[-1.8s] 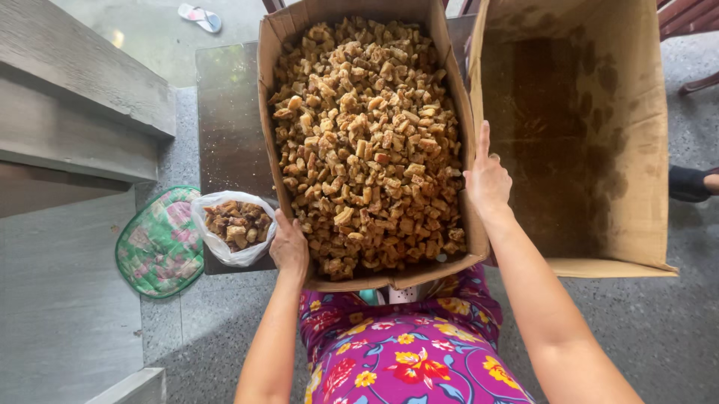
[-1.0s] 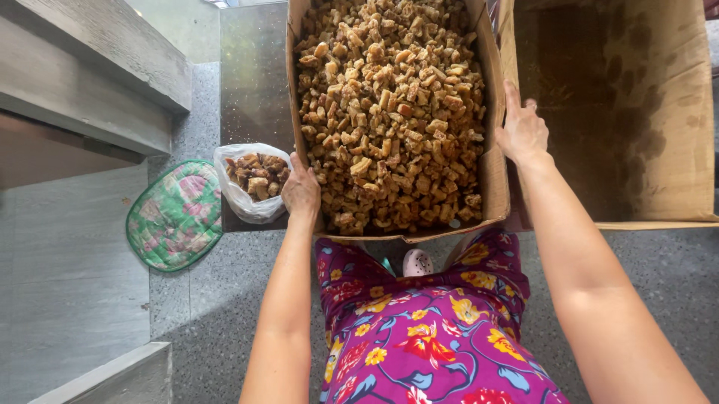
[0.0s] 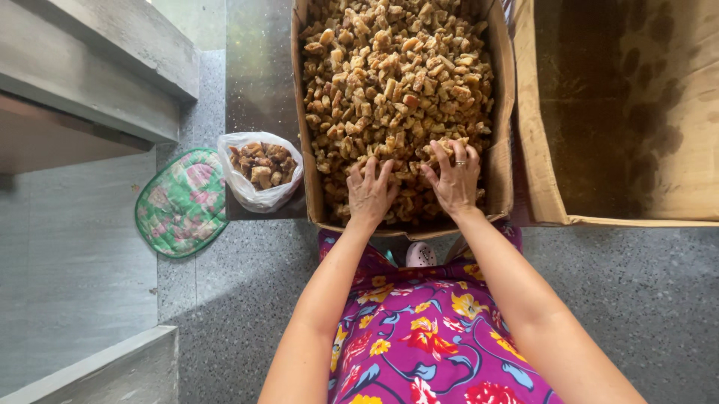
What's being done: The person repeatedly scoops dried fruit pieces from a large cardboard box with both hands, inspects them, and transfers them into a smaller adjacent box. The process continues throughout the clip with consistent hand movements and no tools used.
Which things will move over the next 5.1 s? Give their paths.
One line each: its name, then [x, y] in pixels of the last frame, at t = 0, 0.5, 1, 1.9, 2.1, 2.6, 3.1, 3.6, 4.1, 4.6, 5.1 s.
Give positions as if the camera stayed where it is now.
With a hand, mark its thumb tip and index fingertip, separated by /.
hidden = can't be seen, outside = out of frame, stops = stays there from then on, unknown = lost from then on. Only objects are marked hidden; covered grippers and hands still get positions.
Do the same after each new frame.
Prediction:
large clump of golden dried pieces: hidden [385, 177] [385, 177] [386, 161] [381, 163] [378, 181] [356, 173] stops
left hand: [394, 186]/[389, 160] [380, 174]/[358, 159] [367, 168]/[371, 171] [376, 169]/[363, 159] [372, 174]/[360, 165] [365, 190]/[355, 180] [332, 183]/[312, 169] [323, 130]/[320, 120] [346, 89]/[346, 90] [354, 85]/[351, 93] [276, 134]/[266, 134]
right hand: [422, 166]/[434, 141] [438, 163]/[469, 145] [446, 162]/[455, 151] [468, 170]/[469, 154] [478, 167]/[475, 154] [487, 178]/[484, 173] [457, 176]/[453, 169] [446, 180]/[445, 174] [457, 170]/[456, 166] stops

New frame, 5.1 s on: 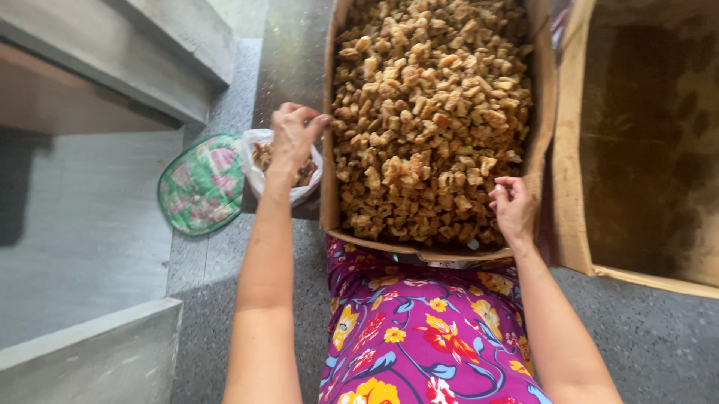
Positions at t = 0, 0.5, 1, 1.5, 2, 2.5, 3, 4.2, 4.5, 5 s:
white plastic bag of dark pieces: [283, 167] [282, 167] [277, 165] [280, 158] [276, 136] [295, 138] [291, 152] stops
large clump of golden dried pieces: [406, 172] [406, 172] [406, 172] [406, 172] [406, 172] [406, 172] [406, 172] [406, 172] [406, 172] [449, 128]
left hand: [326, 121]/[316, 120] [264, 144]/[258, 145] [252, 173]/[211, 137] [265, 185]/[263, 183] [251, 166]/[259, 169] [263, 166]/[270, 165] [247, 174]/[254, 173] [262, 147]/[227, 121] [392, 148]/[389, 120] [424, 125]/[421, 115]
right hand: [498, 185]/[497, 180] [500, 186]/[499, 182] [393, 134]/[393, 127] [292, 127]/[295, 125] [293, 97]/[298, 97] [300, 92]/[300, 99] [290, 97]/[300, 91] [409, 84]/[402, 52] [518, 123]/[516, 114] [489, 141]/[484, 133]

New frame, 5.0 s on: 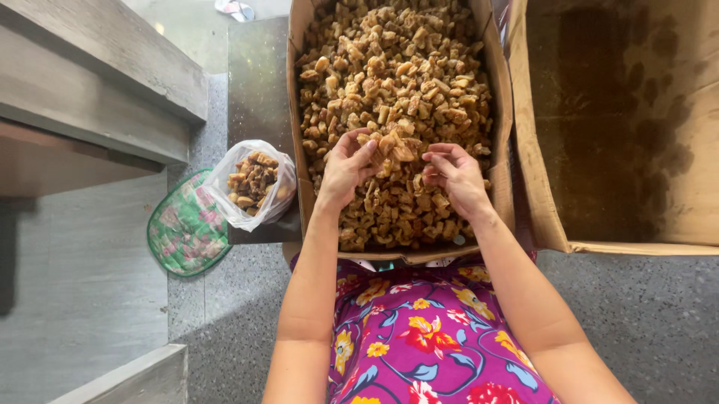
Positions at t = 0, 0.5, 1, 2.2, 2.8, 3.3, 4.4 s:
large clump of golden dried pieces: [392, 147] [407, 156] [413, 159] [425, 154] [416, 152] [405, 148] [402, 139]
left hand: [370, 145]/[369, 134] [393, 149]/[386, 133] [401, 144]/[393, 128] [422, 147]/[420, 129] [393, 128]/[387, 113] [393, 129]/[380, 111] [386, 128]/[380, 120]
right hand: [436, 155]/[431, 147] [421, 161]/[424, 144] [436, 149]/[424, 146] [444, 145]/[430, 149] [449, 142]/[436, 145] [415, 154]/[417, 149] [419, 141]/[408, 141]

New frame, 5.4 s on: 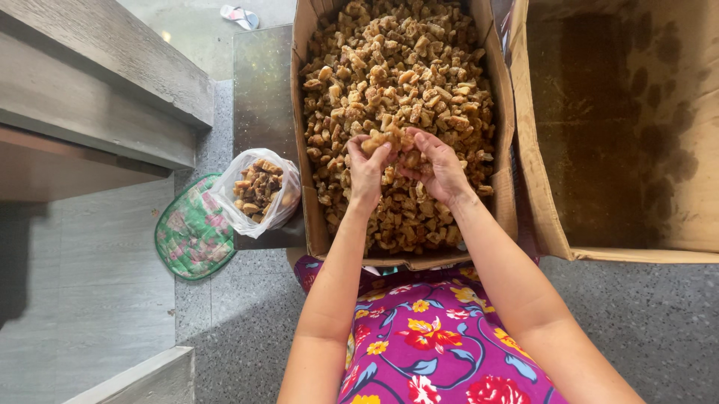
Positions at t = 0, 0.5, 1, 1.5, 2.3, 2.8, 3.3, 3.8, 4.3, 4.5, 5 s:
large clump of golden dried pieces: [394, 149] [397, 148] [410, 161] [401, 162] [396, 159] [398, 160] [412, 166] [408, 167] [399, 157] [403, 158] [411, 172]
left hand: [384, 142]/[370, 135] [394, 148]/[386, 138] [385, 147]/[392, 147] [388, 156]/[388, 153] [403, 161]/[383, 129] [387, 152]/[371, 136] [390, 143]/[395, 137] [386, 155]/[389, 139] [395, 159]/[396, 145] stops
right hand: [420, 137]/[409, 131] [406, 152]/[408, 141] [423, 146]/[409, 141] [403, 167]/[397, 152] [411, 155]/[400, 154] [425, 142]/[408, 142] [437, 140]/[417, 145] [427, 143]/[410, 147] [402, 153]/[398, 150] [407, 151]/[403, 152] [418, 146]/[413, 154]

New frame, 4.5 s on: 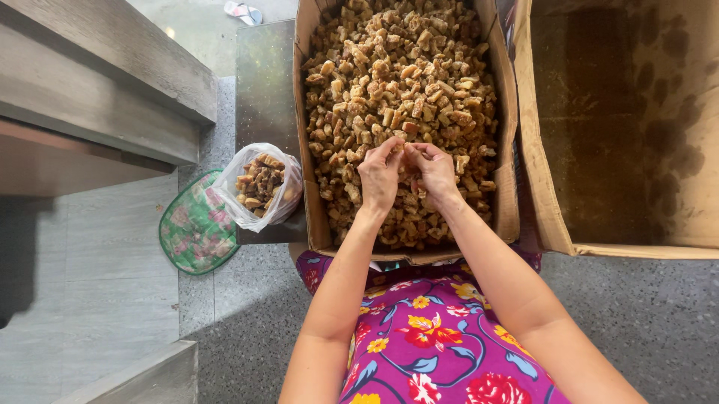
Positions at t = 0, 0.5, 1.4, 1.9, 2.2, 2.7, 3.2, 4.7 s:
large clump of golden dried pieces: [406, 154] [413, 168] [422, 170] [451, 154] [625, 123] [584, 168] stops
left hand: [399, 152]/[400, 140] [401, 152]/[398, 142] [418, 154]/[428, 146] [368, 164]/[367, 149] [378, 168]/[376, 149] [398, 169]/[402, 151] [380, 151]/[389, 144] [394, 153]/[397, 153]
right hand: [409, 147]/[406, 148] [420, 142]/[416, 150] [434, 143]/[415, 143] [460, 128]/[446, 133] [635, 103]/[654, 86] [509, 131]/[512, 122] [414, 152]/[406, 143] [406, 159]/[400, 146]

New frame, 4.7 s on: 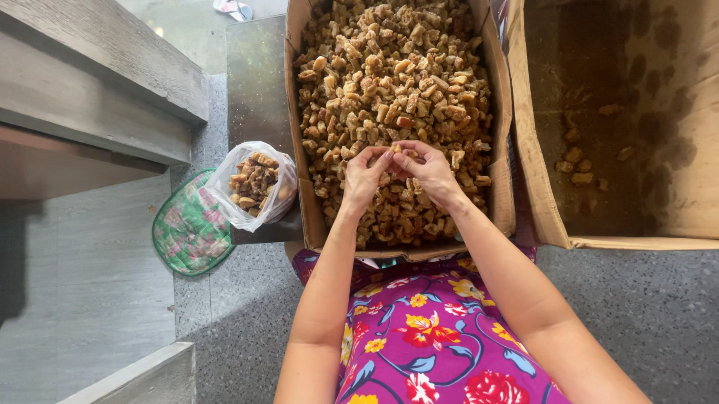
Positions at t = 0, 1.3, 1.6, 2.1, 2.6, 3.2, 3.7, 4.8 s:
small clump of golden dried pieces: [395, 154] [413, 164] [401, 165] [412, 162] [433, 163] [513, 150] [592, 138] [592, 138]
small clump of golden dried pieces: hidden hidden hidden hidden hidden hidden [366, 164] [397, 163]
left hand: [388, 152]/[391, 151] [386, 153]/[382, 123] [388, 143]/[382, 120] [381, 144]/[390, 145] [387, 154]/[388, 143] [378, 207]/[378, 178] [371, 168]/[366, 147] [384, 156]/[385, 150]
right hand: [400, 158]/[394, 144] [433, 142]/[415, 152] [403, 153]/[396, 152] [417, 147]/[410, 150] [443, 133]/[427, 140] [643, 102]/[684, 77] [416, 147]/[409, 146] [416, 149]/[401, 153]

